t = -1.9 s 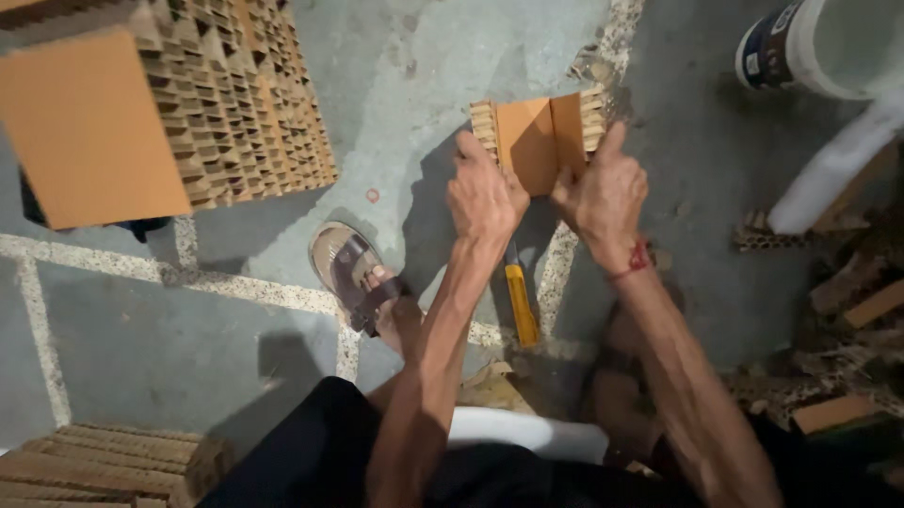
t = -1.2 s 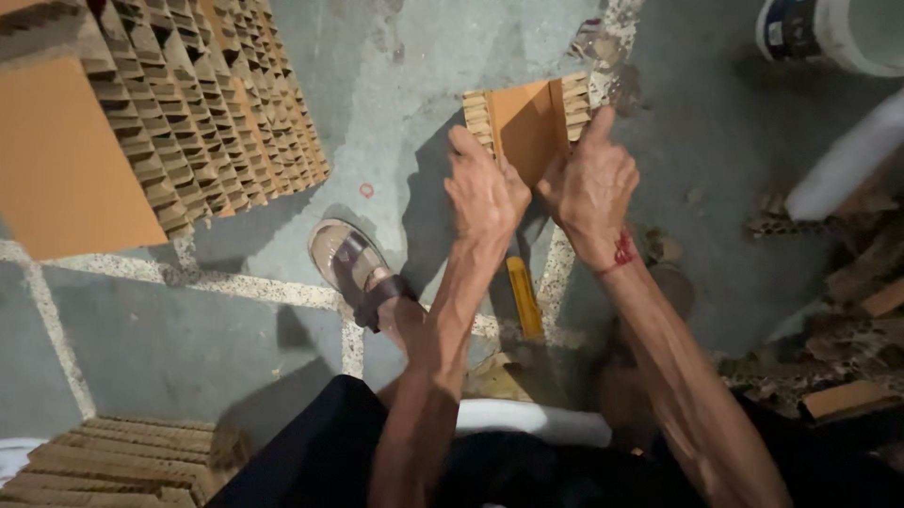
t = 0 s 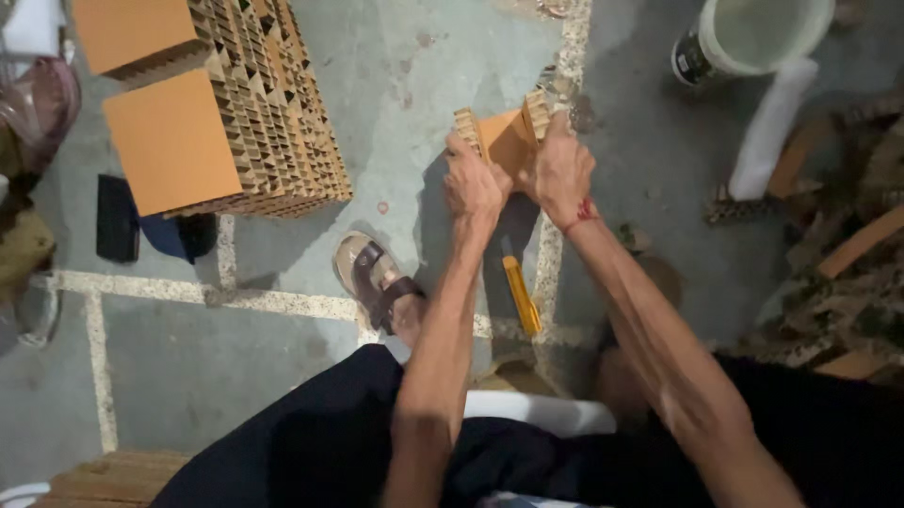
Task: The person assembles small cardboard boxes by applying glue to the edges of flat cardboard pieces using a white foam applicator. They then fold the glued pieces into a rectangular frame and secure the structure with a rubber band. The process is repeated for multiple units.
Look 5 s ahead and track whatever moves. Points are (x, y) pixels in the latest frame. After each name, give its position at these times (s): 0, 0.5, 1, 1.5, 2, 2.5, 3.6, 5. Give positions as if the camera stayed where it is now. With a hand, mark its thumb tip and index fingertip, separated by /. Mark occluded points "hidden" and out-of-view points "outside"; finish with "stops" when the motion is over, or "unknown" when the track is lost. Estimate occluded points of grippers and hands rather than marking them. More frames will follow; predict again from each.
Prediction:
folded U-shaped honeycomb cardboard piece: (503, 141) (512, 162) (486, 176) (479, 195) (482, 196) (483, 194) (482, 192) (477, 186)
thin rubber band: hidden hidden hidden hidden hidden hidden (513, 215) (481, 212)
left hand: (496, 160)/(464, 147) (492, 188)/(463, 168) (481, 211)/(442, 206) (494, 215)/(420, 228) (505, 227)/(419, 221) (508, 224)/(418, 218) (502, 222)/(465, 195) (454, 256)/(427, 225)
right hand: (523, 162)/(554, 132) (539, 188)/(568, 146) (514, 226)/(538, 183) (525, 263)/(534, 210) (570, 233)/(574, 205) (623, 228)/(625, 221) (528, 206)/(528, 208) (517, 199)/(533, 162)

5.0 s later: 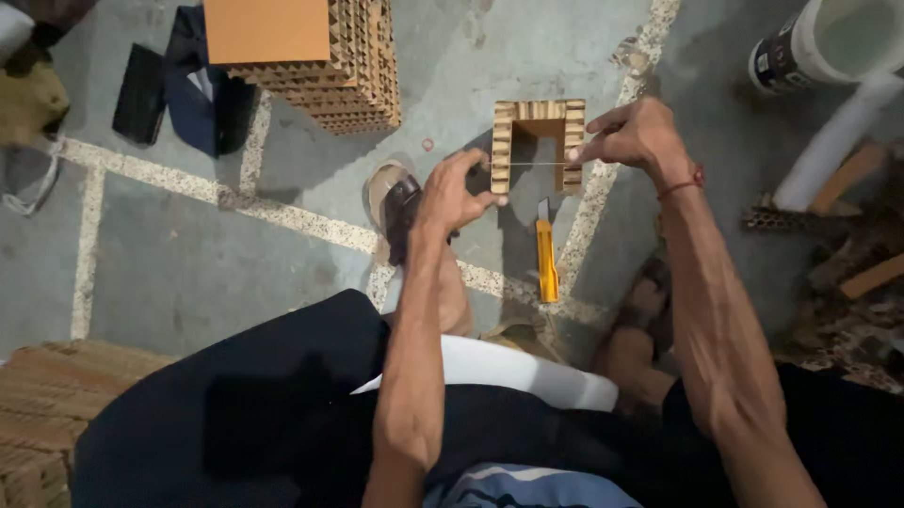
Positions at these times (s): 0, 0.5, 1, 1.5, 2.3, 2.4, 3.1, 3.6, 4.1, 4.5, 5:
folded U-shaped honeycomb cardboard piece: (538, 138) (565, 155) (567, 165) (563, 147) (560, 151) (558, 149) (653, 220) outside outside hidden hidden
three-panel honeycomb cardboard piece: (266, 28) (266, 28) (266, 28) (266, 28) (266, 28) (266, 28) (266, 28) outside (703, 119) (713, 103) (555, 116)
thin rubber band: (537, 164) (546, 207) (543, 223) (535, 195) (562, 157) (560, 157) hidden hidden hidden hidden hidden
left hand: (501, 201)/(481, 165) (511, 192)/(492, 205) (514, 210)/(514, 200) (510, 195)/(487, 172) (529, 154)/(512, 141) (530, 152)/(516, 139) (480, 104)/(415, 82) (341, 1)/outside (590, 228)/(627, 18) (508, 138)/(540, 128) (482, 149)/(475, 146)
right hand: (577, 157)/(597, 129) (601, 199)/(609, 177) (576, 226)/(608, 177) (568, 220)/(612, 179) (582, 177)/(630, 125) (586, 175)/(632, 120) (751, 131)/(806, 87) outside (870, 119)/(845, 72) (743, 129)/(724, 89) (824, 152)/(770, 138)

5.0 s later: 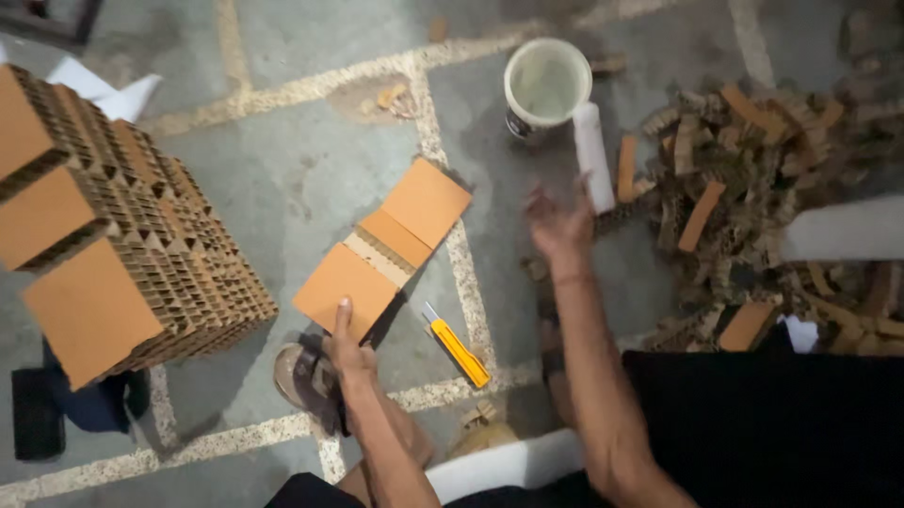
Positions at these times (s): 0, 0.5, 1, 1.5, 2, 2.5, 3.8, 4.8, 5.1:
three-panel honeycomb cardboard piece: (391, 243) (391, 241) (394, 241) (393, 244) (402, 240) (417, 257) (434, 259) (417, 254) (415, 250)
white foam applicator: (593, 158) (570, 53) (601, 23) (589, 124) (446, 232) (414, 204) (415, 198) (465, 241) (453, 242)
left hand: (343, 303)/(342, 298) (334, 305)/(343, 289) (341, 306)/(345, 287) (366, 309)/(361, 284) (373, 323)/(371, 300) (374, 328)/(374, 307) (378, 332)/(378, 305) (370, 328)/(367, 304) (368, 324)/(368, 302)
right hand: (584, 179)/(548, 183) (563, 67)/(578, 56) (585, 34)/(602, 27) (602, 106)/(595, 125) (426, 255)/(438, 226) (390, 226)/(402, 209) (399, 222)/(409, 209) (455, 270)/(455, 237) (443, 269)/(444, 235)

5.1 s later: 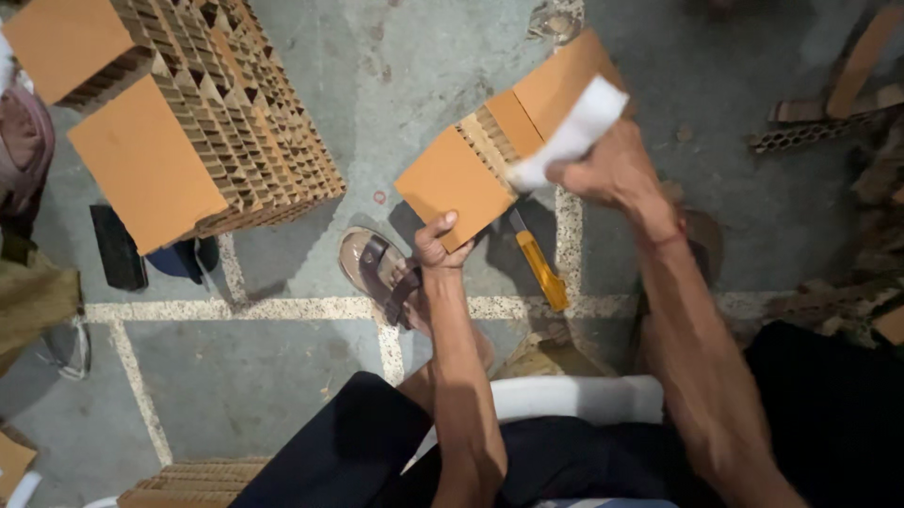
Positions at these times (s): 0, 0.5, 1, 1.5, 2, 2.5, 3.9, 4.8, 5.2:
three-panel honeycomb cardboard piece: (511, 134) (512, 131) (503, 134) (512, 130) (511, 131) (507, 130) (500, 135) (488, 133) (487, 125)
white foam applicator: (572, 135) (590, 144) outside outside outside (604, 93) (612, 70) (618, 122) (639, 118)
left hand: (449, 216)/(450, 191) (439, 209)/(441, 182) (525, 182)/(482, 105) (530, 179)/(486, 97) (534, 183)/(485, 91) (529, 189)/(476, 92) (533, 189)/(457, 110) (515, 173)/(428, 111) (512, 165)/(426, 103)
right hand: (555, 171)/(561, 124) (568, 179)/(572, 131) outside outside outside (570, 114)/(585, 96) (585, 101)/(597, 80) (594, 153)/(607, 125) (606, 149)/(628, 111)

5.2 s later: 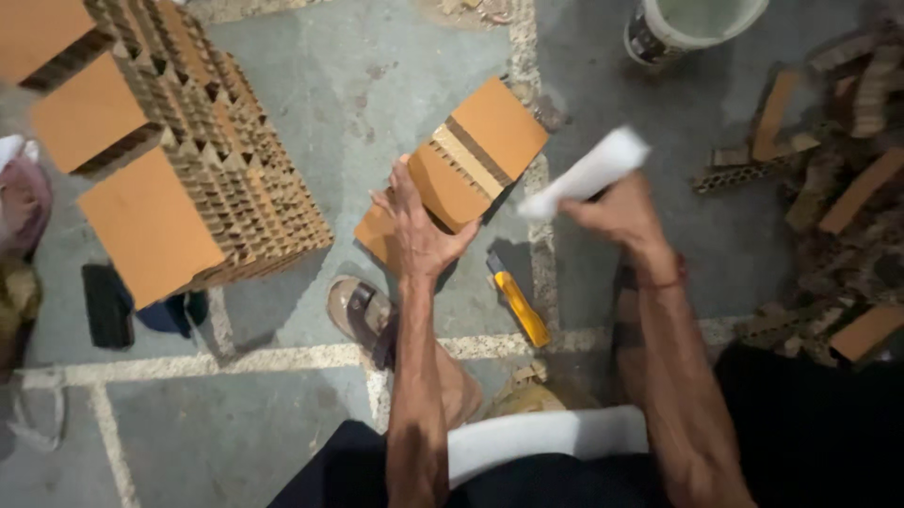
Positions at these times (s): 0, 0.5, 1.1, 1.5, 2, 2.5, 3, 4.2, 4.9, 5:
three-panel honeycomb cardboard piece: (452, 181) (466, 184) (474, 182) (467, 174) (467, 174) (469, 176) (464, 173) (452, 180) (438, 169) (444, 184)
white foam applicator: (586, 174) outside outside (698, 11) (518, 172) (488, 99) (513, 164) (408, 182) (418, 206) (399, 176)
left hand: (477, 216)/(395, 163) (496, 226)/(436, 145) (405, 233)/(372, 230) (420, 234)/(386, 225) (423, 234)/(391, 231) (431, 234)/(382, 236) (430, 229)/(381, 232) (416, 228)/(378, 234) (411, 234)/(378, 236) (409, 232)/(376, 236)
right hand: (560, 202)/(576, 168) outside outside (692, 40)/(692, 30) (515, 170)/(526, 155) (492, 99)/(514, 87) (534, 172)/(539, 152) (422, 181)/(444, 153) (434, 206)/(442, 205) (419, 178)/(426, 169)

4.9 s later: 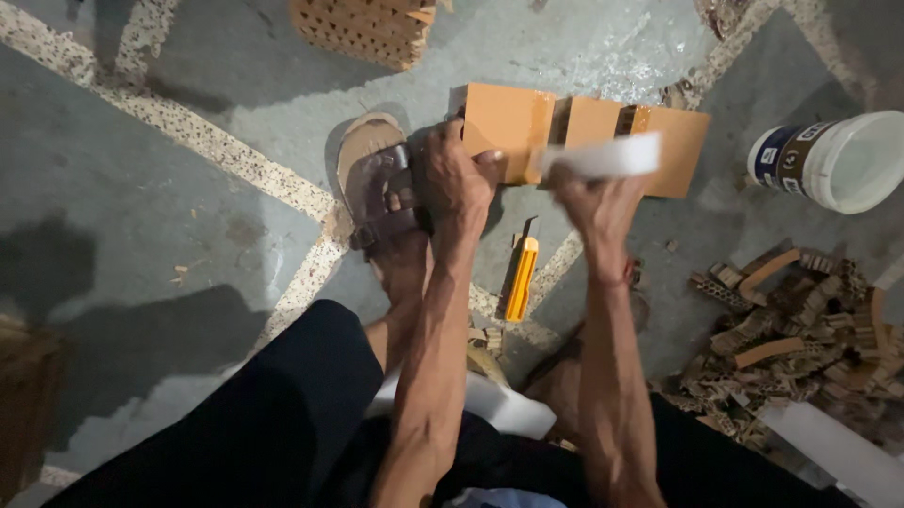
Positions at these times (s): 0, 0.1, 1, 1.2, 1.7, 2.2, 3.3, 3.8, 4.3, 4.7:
three-panel honeycomb cardboard piece: (590, 130) (582, 147) (584, 145) (584, 146) (589, 153) (584, 153) (596, 128) (595, 150) (614, 152) (618, 165)
white foam applicator: (600, 157) (616, 113) (576, 130) (595, 205) (759, 274) (734, 269) stops
left hand: (496, 157)/(463, 127) (497, 153)/(462, 126) (487, 154)/(461, 127) (492, 158)/(466, 130) (500, 160)/(482, 132) (493, 157)/(460, 135) (565, 144)/(547, 113) (595, 142)/(559, 98) (617, 218)/(536, 149) (630, 223)/(538, 159)
right hand: (561, 158)/(561, 163) (576, 122)/(582, 119) (553, 135)/(561, 125) (574, 213)/(579, 205) (797, 273)/(787, 261) (651, 197)/(695, 197) (591, 164)/(642, 158) (613, 160)/(640, 153) (576, 223)/(572, 216) (628, 267)/(639, 254)

